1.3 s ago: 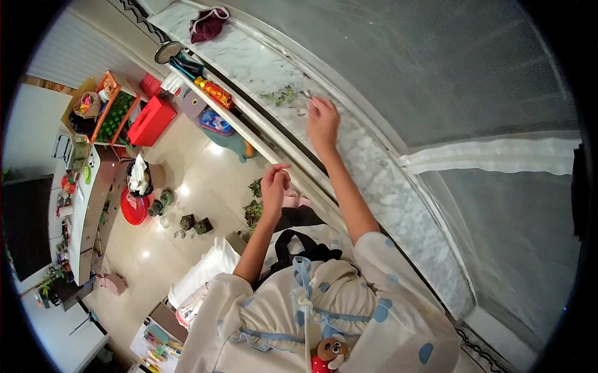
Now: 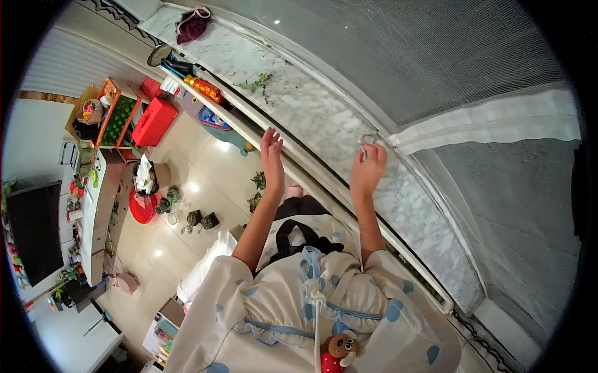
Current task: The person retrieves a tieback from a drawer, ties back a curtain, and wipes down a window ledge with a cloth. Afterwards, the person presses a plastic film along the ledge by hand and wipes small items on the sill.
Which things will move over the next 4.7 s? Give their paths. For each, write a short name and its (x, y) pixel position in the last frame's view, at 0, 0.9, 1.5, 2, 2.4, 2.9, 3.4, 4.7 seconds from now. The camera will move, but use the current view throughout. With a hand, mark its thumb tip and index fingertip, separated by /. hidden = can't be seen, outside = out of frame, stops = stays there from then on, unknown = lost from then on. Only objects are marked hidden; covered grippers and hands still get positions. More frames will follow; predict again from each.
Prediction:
small white wipe: (367, 143) (275, 80) (292, 73) (283, 62) (257, 43) (192, 51) (231, 49) (265, 89)
round gray dish: (160, 55) (160, 55) (160, 55) (160, 55) (160, 55) (159, 55) (150, 62) (234, 102)
left hand: (274, 142)/(270, 128) (248, 134)/(258, 127) (232, 111)/(261, 119) (225, 100)/(254, 104) (194, 84)/(203, 89) (160, 62)/(165, 69) (146, 74)/(149, 78) (228, 101)/(235, 105)
right hand: (360, 151)/(364, 145) (278, 90)/(278, 87) (290, 86)/(293, 73) (285, 74)/(285, 58) (260, 51)/(260, 42) (194, 58)/(195, 50) (231, 59)/(233, 50) (264, 100)/(267, 89)

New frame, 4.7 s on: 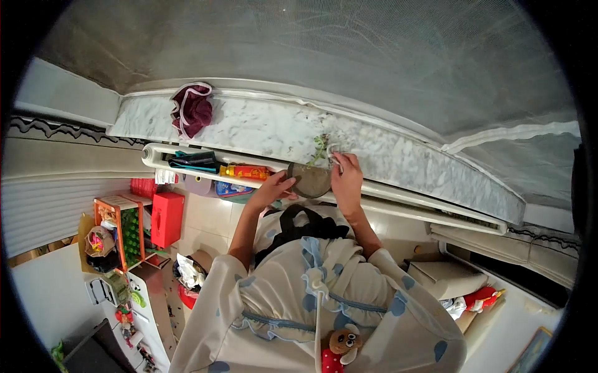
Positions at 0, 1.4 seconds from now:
small white wipe: (333, 153) (305, 157)
pile of green leaf scraps: (320, 147) (300, 167)
right hand: (338, 164)/(336, 152) (318, 164)/(312, 159)

